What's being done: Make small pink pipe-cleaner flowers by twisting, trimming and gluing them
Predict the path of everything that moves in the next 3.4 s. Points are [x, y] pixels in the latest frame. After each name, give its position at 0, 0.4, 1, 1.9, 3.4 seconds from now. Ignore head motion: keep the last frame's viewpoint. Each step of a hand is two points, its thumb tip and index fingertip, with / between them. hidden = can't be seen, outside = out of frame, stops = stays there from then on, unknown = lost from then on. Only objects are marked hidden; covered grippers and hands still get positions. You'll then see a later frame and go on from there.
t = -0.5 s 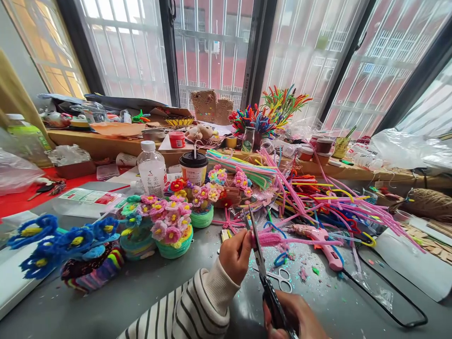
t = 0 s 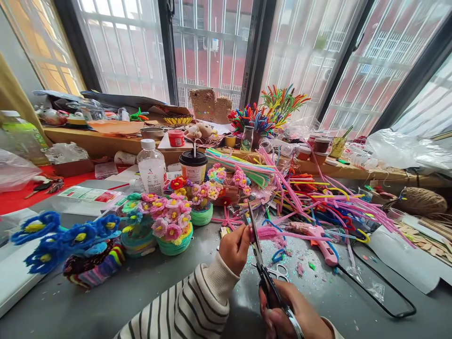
right hand: [269, 322]/[264, 309] [271, 316]/[265, 307] [272, 315]/[275, 317] [268, 316]/[270, 311] [268, 288]/[267, 306]

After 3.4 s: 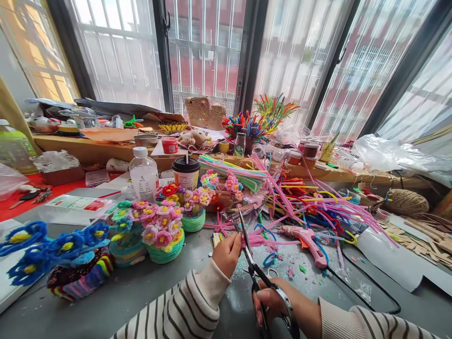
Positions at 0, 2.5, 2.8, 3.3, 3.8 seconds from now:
large black-handled scissors: [254, 270] [353, 296] [349, 294] stops
pink pipe-cleaner bundle with long stem: [251, 240] [242, 234] [251, 240] stops
left hand: [241, 235]/[239, 250] [239, 230]/[241, 232] [249, 242]/[251, 237] [250, 247]/[240, 239] [249, 244]/[241, 237]
right hand: [257, 292]/[257, 311] [373, 308]/[360, 310] [274, 261]/[266, 242] [251, 251]/[246, 246] [266, 242]/[262, 241]

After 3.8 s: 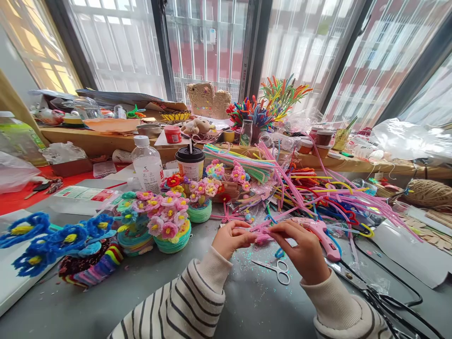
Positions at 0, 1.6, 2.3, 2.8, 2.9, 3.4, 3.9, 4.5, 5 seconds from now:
pink pipe-cleaner bundle with long stem: [259, 230] [256, 229] [259, 228] [262, 230] [260, 230] [261, 235] [257, 236] [248, 233] [248, 234]
left hand: [258, 236]/[249, 229] [255, 230]/[248, 230] [248, 223]/[248, 226] [265, 240]/[264, 231] [266, 241]/[264, 237] [268, 245]/[266, 242] [267, 243]/[263, 244] [250, 224]/[245, 226] [252, 227]/[250, 229]

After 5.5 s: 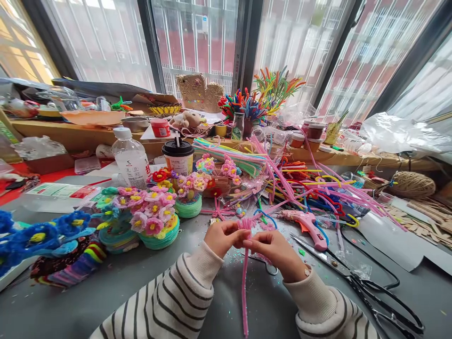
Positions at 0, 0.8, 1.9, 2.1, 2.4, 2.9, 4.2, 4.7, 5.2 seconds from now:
pink pipe-cleaner bundle with long stem: [246, 231] [259, 222] [255, 226] [246, 232] [251, 231] stops
left hand: [252, 232]/[246, 240] [249, 231]/[249, 233] [241, 226]/[241, 238] [251, 232]/[243, 240] [249, 229]/[241, 238] [243, 225]/[246, 231] [225, 210]/[224, 219] [252, 241]/[243, 245] [253, 246]/[241, 247]
right hand: [245, 243]/[248, 255] [262, 222]/[261, 229] [254, 232]/[259, 243] [245, 245]/[253, 254] [249, 236]/[257, 247] [256, 227]/[261, 240] [251, 229]/[256, 240] stops

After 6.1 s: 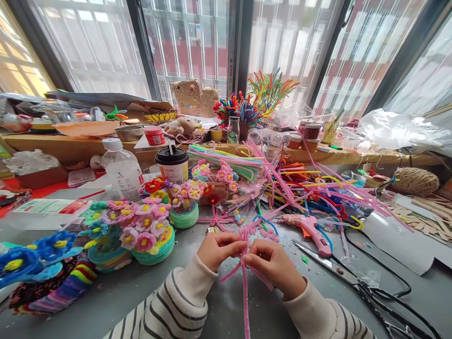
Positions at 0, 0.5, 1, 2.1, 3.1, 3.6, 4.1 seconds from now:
pink pipe-cleaner bundle with long stem: [244, 245] [250, 246] [243, 245] [249, 254] [248, 249] [261, 229] [242, 241]
left hand: [248, 246]/[243, 254] [253, 265]/[245, 242] [248, 247]/[233, 231] [254, 272]/[245, 239] [253, 266]/[243, 244] [238, 229]/[245, 229] [247, 244]/[244, 240]
right hand: [243, 254]/[253, 265] [254, 239]/[258, 247] [259, 233]/[262, 245] [251, 245]/[253, 246] [251, 246]/[247, 245] [273, 227]/[273, 223] [257, 239]/[258, 241]

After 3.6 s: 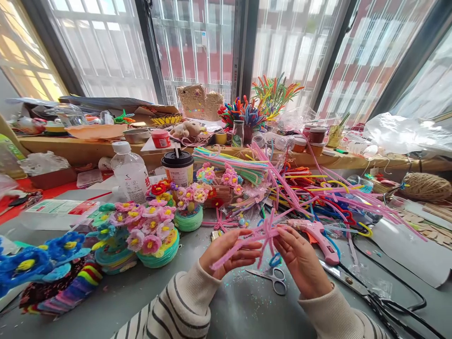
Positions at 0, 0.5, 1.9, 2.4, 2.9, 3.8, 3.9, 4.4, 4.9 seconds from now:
pink pipe-cleaner bundle with long stem: [268, 234] [248, 246] [243, 241] [242, 244] [246, 241] [258, 241] [257, 241] [261, 236] [264, 236]
left hand: [244, 233]/[250, 234] [253, 249]/[250, 245] [249, 242]/[241, 244] [247, 243]/[240, 243] [249, 243]/[245, 241] [258, 260]/[245, 241] [258, 260]/[245, 241] [254, 252]/[239, 237] [248, 248]/[243, 236]
right hand: [280, 232]/[279, 228] [263, 244]/[264, 246] [261, 244]/[257, 247] [251, 257]/[253, 264] [251, 253]/[247, 250] [263, 243]/[260, 245] [263, 242]/[261, 246] [266, 239]/[264, 239] [268, 237]/[266, 240]

